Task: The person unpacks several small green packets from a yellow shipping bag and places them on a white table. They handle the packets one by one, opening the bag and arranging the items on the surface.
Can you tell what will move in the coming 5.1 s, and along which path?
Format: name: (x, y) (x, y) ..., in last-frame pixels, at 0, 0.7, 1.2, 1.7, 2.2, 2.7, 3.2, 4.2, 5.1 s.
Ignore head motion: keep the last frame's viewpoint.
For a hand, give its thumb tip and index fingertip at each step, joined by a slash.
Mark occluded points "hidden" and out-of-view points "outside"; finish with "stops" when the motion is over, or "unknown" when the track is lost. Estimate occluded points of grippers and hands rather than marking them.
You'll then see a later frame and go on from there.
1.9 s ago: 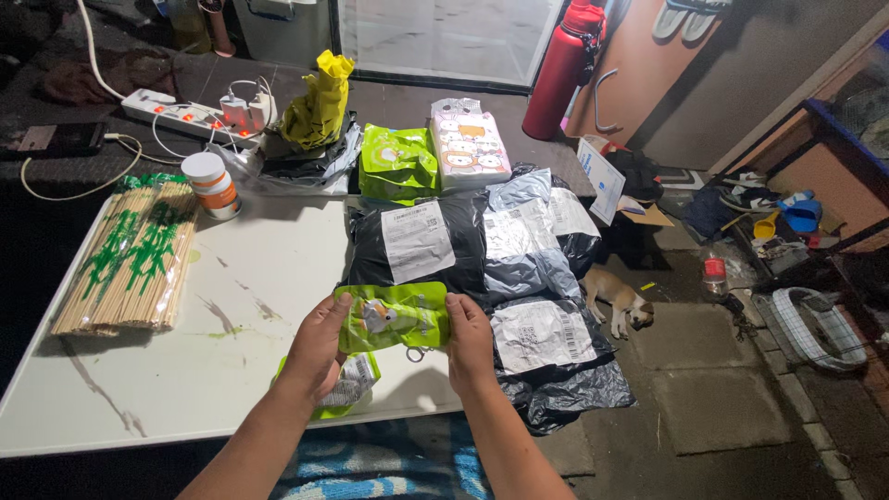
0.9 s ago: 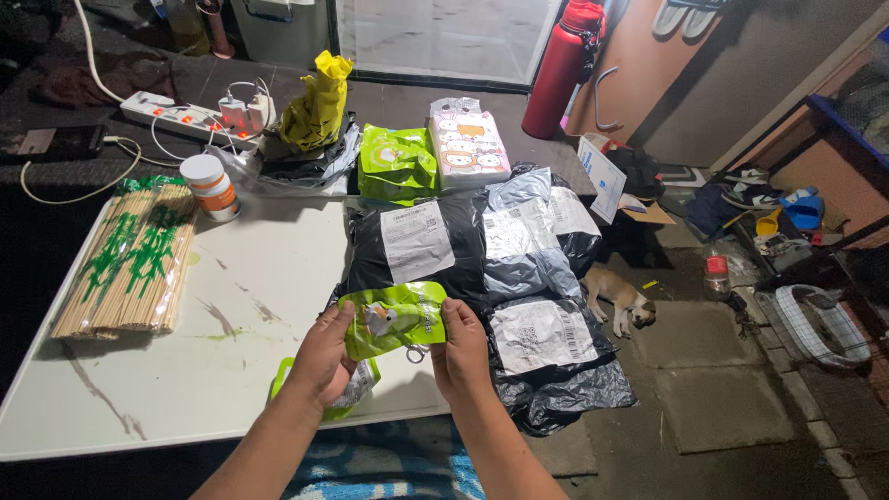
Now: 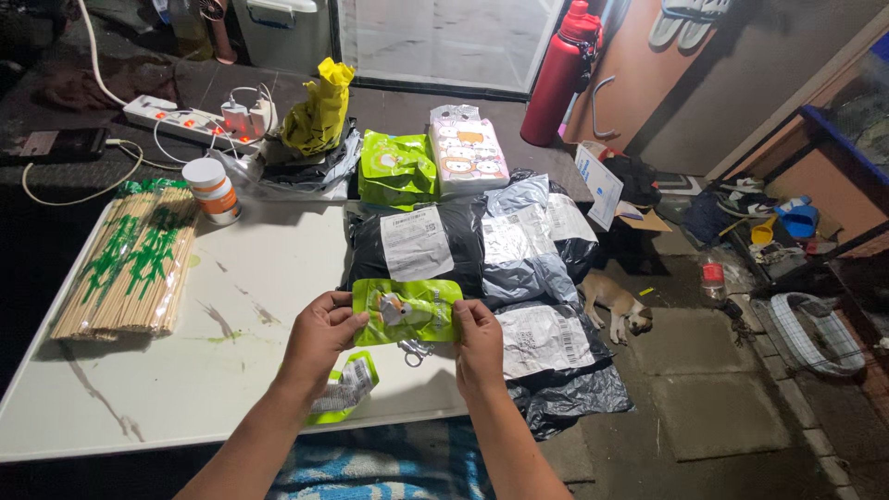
small green packet: (406, 311) (402, 307) (391, 285) (392, 317) (390, 322) (390, 325) (403, 251) (398, 134) (398, 143)
left hand: (366, 314)/(365, 301) (358, 306)/(358, 297) (345, 288)/(343, 276) (378, 314)/(379, 309) (380, 306)/(385, 312) (387, 316)/(386, 321) (359, 264)/(357, 252) (379, 153)/(370, 130) (380, 162)/(370, 145)
right hand: (462, 303)/(453, 308) (455, 303)/(449, 310) (438, 294)/(446, 268) (421, 304)/(427, 264) (413, 306)/(414, 291) (418, 307)/(418, 286) (449, 242)/(458, 221) (422, 148)/(426, 131) (425, 162)/(427, 150)

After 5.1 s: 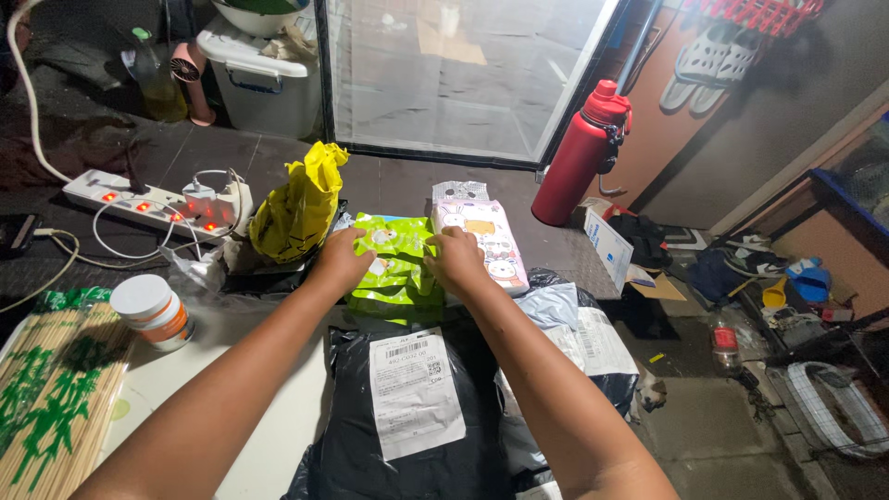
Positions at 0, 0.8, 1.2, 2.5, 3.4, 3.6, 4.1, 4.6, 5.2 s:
small green packet: outside outside outside outside (399, 496) (403, 499) outside outside (417, 485)
left hand: (372, 255)/(361, 234) (316, 428)/(313, 376) outside outside outside/(383, 498) outside/(377, 492) outside (372, 496)/(370, 496) outside
right hand: (426, 261)/(428, 244) (452, 425)/(449, 390) outside outside (462, 499)/(449, 482) (467, 492)/(447, 490) outside outside outside

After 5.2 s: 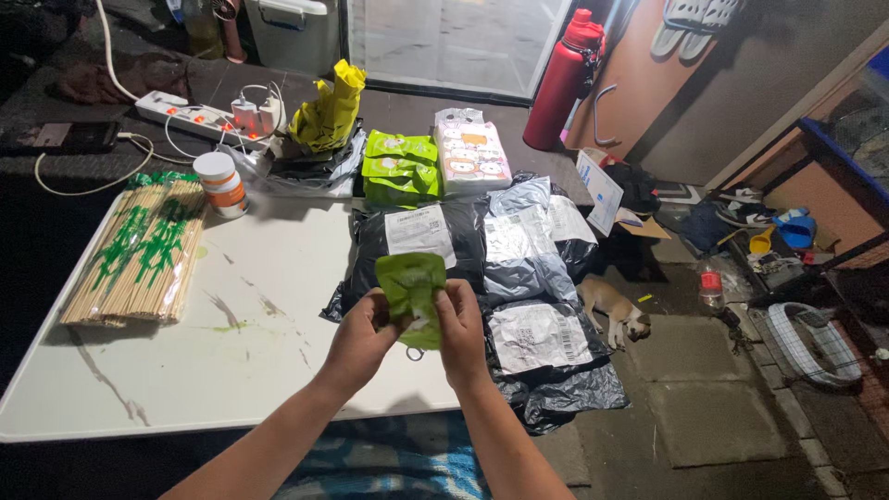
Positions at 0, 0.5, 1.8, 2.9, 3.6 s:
small green packet: (414, 296) (420, 326) (401, 318) (403, 326) (383, 304)
left hand: (412, 319)/(410, 304) (403, 320)/(406, 325) (374, 294)/(382, 294) (373, 303)/(386, 307) (334, 291)/(349, 291)
right hand: (440, 292)/(431, 294) (440, 288)/(431, 284) (428, 296)/(432, 304) (440, 295)/(438, 318) (451, 288)/(444, 292)

